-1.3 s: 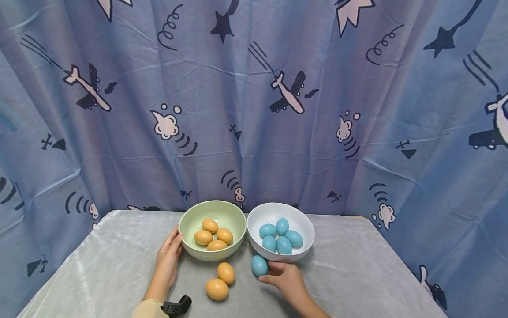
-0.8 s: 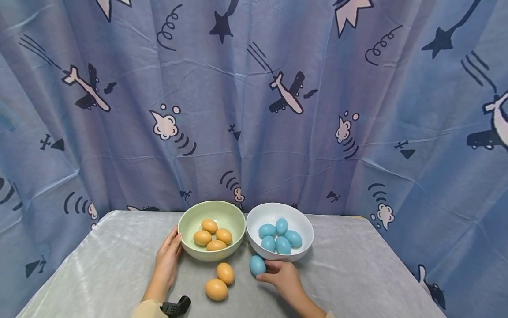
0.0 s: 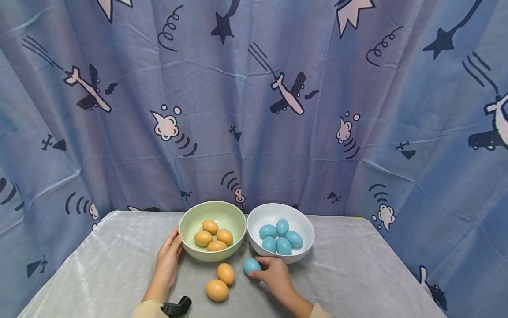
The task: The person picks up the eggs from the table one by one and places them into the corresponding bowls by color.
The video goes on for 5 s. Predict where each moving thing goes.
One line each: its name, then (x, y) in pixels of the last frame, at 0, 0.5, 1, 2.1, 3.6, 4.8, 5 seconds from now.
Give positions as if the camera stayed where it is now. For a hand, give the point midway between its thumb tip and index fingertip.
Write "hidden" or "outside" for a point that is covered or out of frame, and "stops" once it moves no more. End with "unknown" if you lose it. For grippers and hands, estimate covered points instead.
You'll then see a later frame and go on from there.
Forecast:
blue egg: (252, 267) (251, 266) (252, 250) (262, 230) (259, 236) stops
right hand: (260, 266) (258, 266) (261, 249) (272, 229) (265, 230) (240, 264) (239, 266)

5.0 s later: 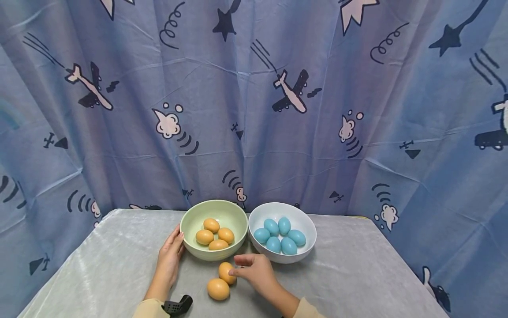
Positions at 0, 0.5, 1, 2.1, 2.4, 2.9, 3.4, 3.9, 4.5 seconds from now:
orange egg: (227, 272) (228, 273) (227, 273) (228, 244) (225, 236) (214, 234) (208, 241) stops
right hand: (240, 266) (238, 268) (235, 271) (238, 241) (235, 231) (222, 232) (215, 239) stops

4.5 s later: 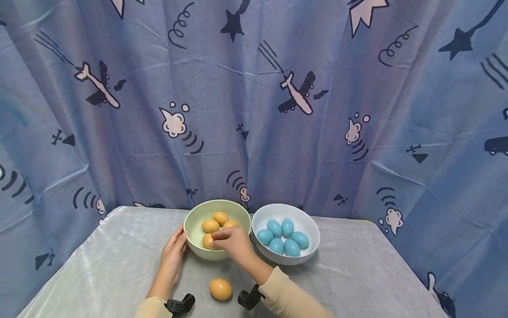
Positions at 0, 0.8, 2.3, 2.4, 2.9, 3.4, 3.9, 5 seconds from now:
orange egg: (221, 289) (221, 289) (220, 289) (220, 289) (221, 289) (221, 286) (217, 258) hidden
right hand: (219, 240) (234, 268) (230, 287) (229, 287) (230, 288) (231, 285) (227, 255) unknown

